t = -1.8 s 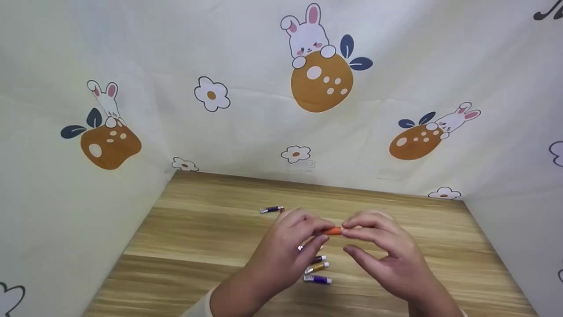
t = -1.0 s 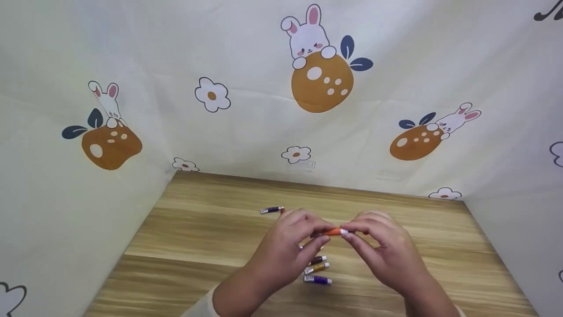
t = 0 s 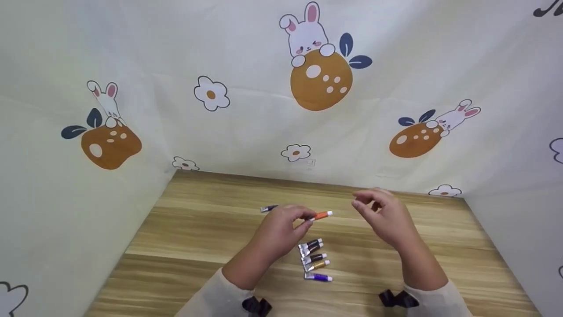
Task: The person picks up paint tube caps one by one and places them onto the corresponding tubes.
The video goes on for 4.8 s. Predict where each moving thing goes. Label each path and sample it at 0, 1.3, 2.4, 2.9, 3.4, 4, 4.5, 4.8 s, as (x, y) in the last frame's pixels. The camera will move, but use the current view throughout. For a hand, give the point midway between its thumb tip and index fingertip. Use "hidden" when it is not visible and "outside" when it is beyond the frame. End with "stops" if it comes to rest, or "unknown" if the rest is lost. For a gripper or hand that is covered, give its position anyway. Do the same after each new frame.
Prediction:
orange paint tube: (320, 216) (309, 237) stops
dark blue paint tube: (270, 208) (270, 208) (270, 208) (270, 208) (272, 207) (269, 207) (271, 199) (276, 196)
left hand: (312, 223) (302, 242) (291, 225) (282, 208) (272, 209) (266, 213) (269, 205) (275, 201)
right hand: (349, 203) (375, 215) (381, 220) (383, 220) (382, 220) (383, 219) (383, 204) (384, 194)

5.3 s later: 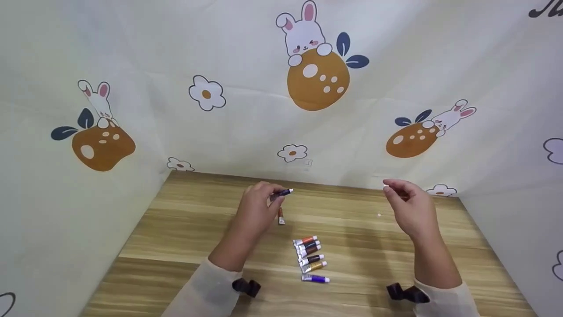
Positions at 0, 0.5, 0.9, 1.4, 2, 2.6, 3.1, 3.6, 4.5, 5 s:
dark blue paint tube: (282, 193) (295, 195) (305, 202) (310, 208) (318, 217) (325, 227) stops
small white tube cap: (385, 186) (382, 189) (375, 198) (372, 204) (366, 218) (352, 228) (345, 231) (341, 232) stops
left hand: (281, 197) (294, 199) (303, 206) (308, 213) (313, 223) (321, 232) (324, 237) stops
right hand: (381, 187) (377, 190) (369, 200) (368, 206) (361, 222) (348, 232) (339, 235) (338, 238) (341, 230) (335, 234)

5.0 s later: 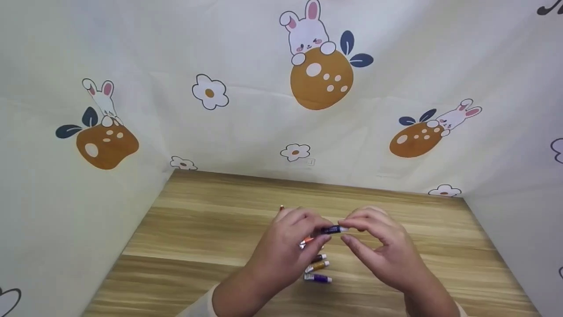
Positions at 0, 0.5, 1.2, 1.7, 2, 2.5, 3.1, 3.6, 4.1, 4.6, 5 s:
dark blue paint tube: (332, 229) (332, 232) (327, 218) (324, 219) (313, 225) (305, 233) stops
small white tube cap: (343, 229) (344, 230) (339, 215) (333, 216) (322, 222) (313, 232) (311, 233) (312, 234) stops
left hand: (327, 236) (328, 237) (320, 224) (313, 226) (304, 233) (296, 241) (296, 240) (296, 243) (301, 241) (299, 236) (291, 223)
right hand: (338, 234) (338, 237) (335, 220) (331, 217) (340, 210) (353, 211) (371, 209) (373, 214) (374, 218) stops

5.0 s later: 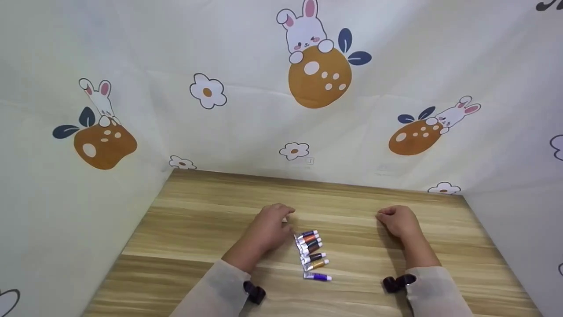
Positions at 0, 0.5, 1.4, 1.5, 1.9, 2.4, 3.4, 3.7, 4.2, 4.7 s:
dark red paint tube: (284, 218) (281, 216) (268, 212) (268, 212) (266, 212) (264, 203) (280, 192) (284, 191) (291, 189) (301, 193)
small white tube cap: hidden hidden hidden hidden hidden (383, 206) (376, 187) (370, 188) (366, 194) (364, 207)
left hand: (290, 222) (284, 222) (268, 215) (268, 215) (265, 217) (263, 207) (279, 196) (285, 194) (291, 192) (302, 197)
right hand: (375, 218) (376, 218) (375, 217) (375, 217) (376, 218) (379, 209) (371, 188) (365, 189) (361, 196) (359, 209)

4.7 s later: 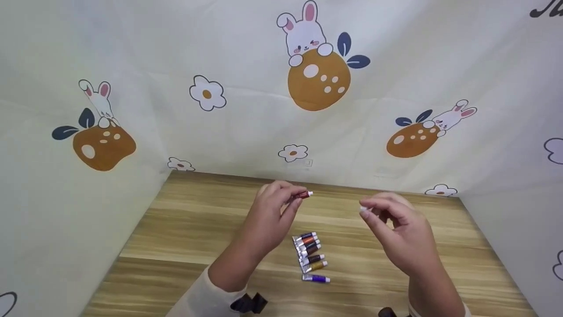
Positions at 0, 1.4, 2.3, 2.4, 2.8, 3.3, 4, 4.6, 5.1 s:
dark red paint tube: (303, 195) (329, 230) (333, 236) (333, 236) (329, 228) (327, 226) (330, 230) (332, 233) (327, 221)
small white tube cap: (362, 209) (347, 232) (342, 236) (343, 236) (339, 227) (337, 225) (338, 230) (340, 231) (338, 219)
left hand: (301, 199) (327, 233) (332, 239) (331, 239) (327, 232) (325, 230) (328, 233) (329, 236) (323, 226)
right hand: (358, 211) (342, 236) (343, 242) (344, 241) (336, 233) (333, 236) (333, 236) (341, 238) (336, 226)

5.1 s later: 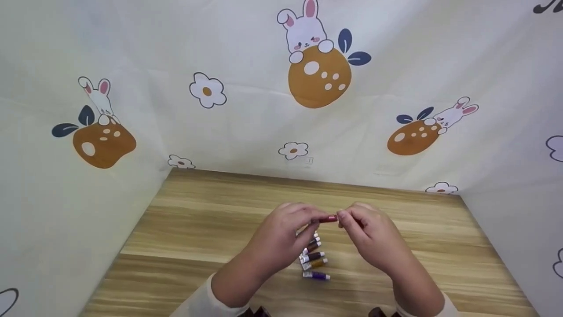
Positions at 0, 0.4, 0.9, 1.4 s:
dark red paint tube: (327, 218) (319, 214) (303, 221) (302, 227)
small white tube cap: (338, 217) (328, 212) (311, 220) (309, 226)
left hand: (323, 223) (315, 221) (299, 228) (297, 233)

